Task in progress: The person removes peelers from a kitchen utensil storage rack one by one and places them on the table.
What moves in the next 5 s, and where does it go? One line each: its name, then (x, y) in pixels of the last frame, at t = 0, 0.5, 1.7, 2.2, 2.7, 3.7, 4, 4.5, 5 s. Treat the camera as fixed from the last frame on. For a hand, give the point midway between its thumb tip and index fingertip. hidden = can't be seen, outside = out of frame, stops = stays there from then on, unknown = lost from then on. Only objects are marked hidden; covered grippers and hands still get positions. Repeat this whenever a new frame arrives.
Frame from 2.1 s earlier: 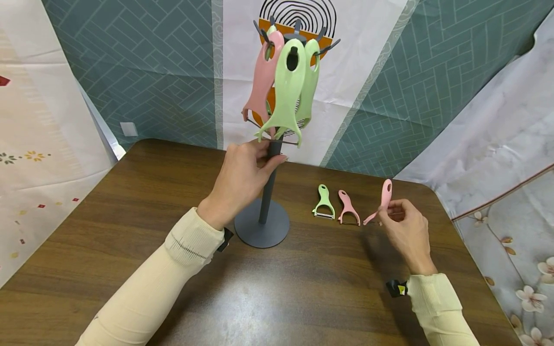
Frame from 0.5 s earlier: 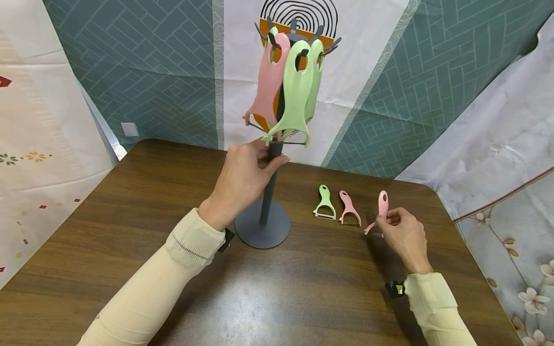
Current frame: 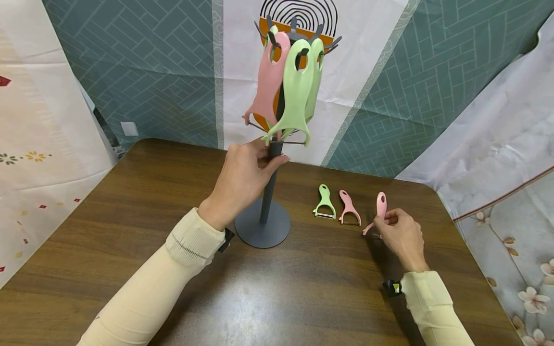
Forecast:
right hand: (380, 219) (378, 218) (375, 214) (378, 212) (376, 210) (372, 210) (372, 211) (371, 212) (373, 216)

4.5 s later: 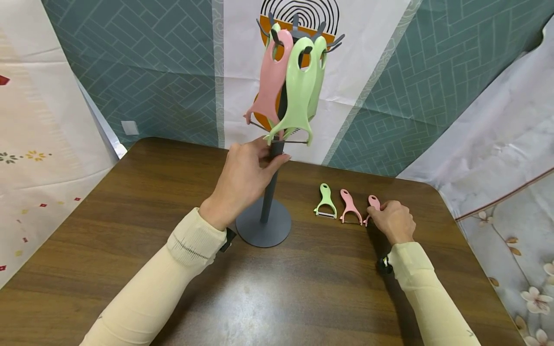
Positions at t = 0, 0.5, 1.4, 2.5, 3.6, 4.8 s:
pink peeler: (375, 207) (375, 207) (374, 206) (369, 217) (369, 217) hidden
right hand: (373, 211) (375, 215) (377, 205) (375, 188) (366, 180) (355, 179)

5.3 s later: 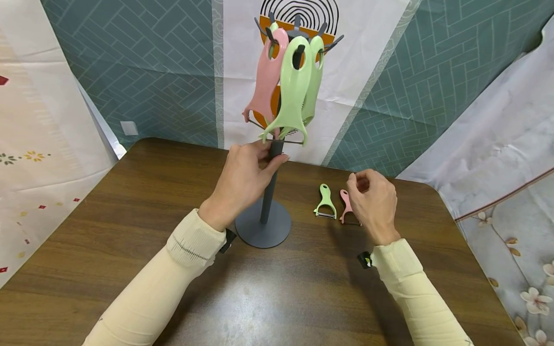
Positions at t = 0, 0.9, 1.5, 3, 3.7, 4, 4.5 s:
right hand: (352, 178) (347, 176) (345, 175) (338, 173) (335, 170) (333, 169) (333, 164)

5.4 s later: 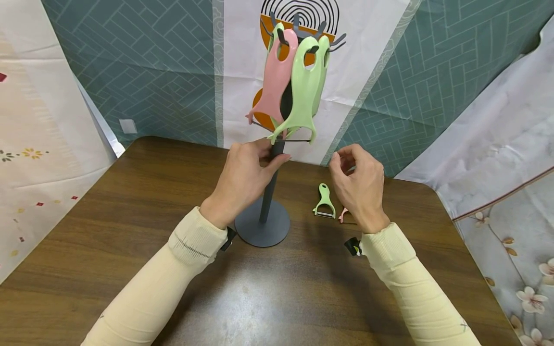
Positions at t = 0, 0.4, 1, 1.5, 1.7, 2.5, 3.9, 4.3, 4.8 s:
right hand: (335, 156) (335, 155) (335, 151) (332, 149) (331, 148) (318, 150) (314, 142) (312, 136) (306, 129)

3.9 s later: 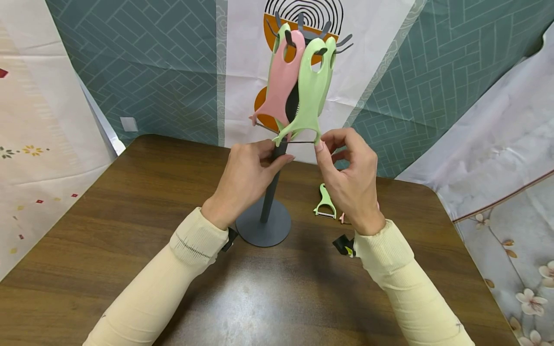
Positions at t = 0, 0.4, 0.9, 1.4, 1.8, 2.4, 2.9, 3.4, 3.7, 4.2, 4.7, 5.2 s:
light green peeler: (328, 82) (328, 82) (328, 82) (328, 82) (325, 85) (325, 86) (327, 88) (330, 89) (331, 89) (337, 87) stops
right hand: (317, 143) (316, 136) (310, 130) (306, 121) (299, 119) (296, 122) (302, 121) (305, 120) (309, 121) (315, 121) (317, 122) (319, 123)

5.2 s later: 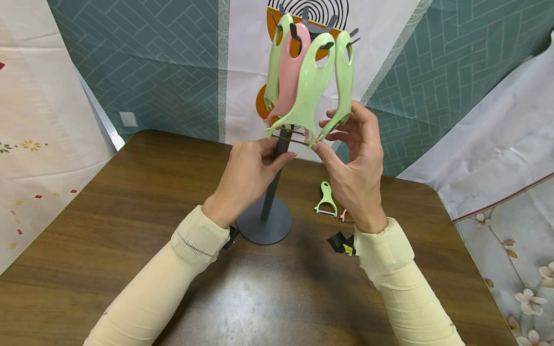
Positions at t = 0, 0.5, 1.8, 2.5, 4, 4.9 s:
light green peeler: (345, 84) (345, 83) (358, 84) (363, 97) (366, 125) (368, 138)
right hand: (323, 121) (324, 121) (331, 121) (335, 131) (342, 152) (348, 163)

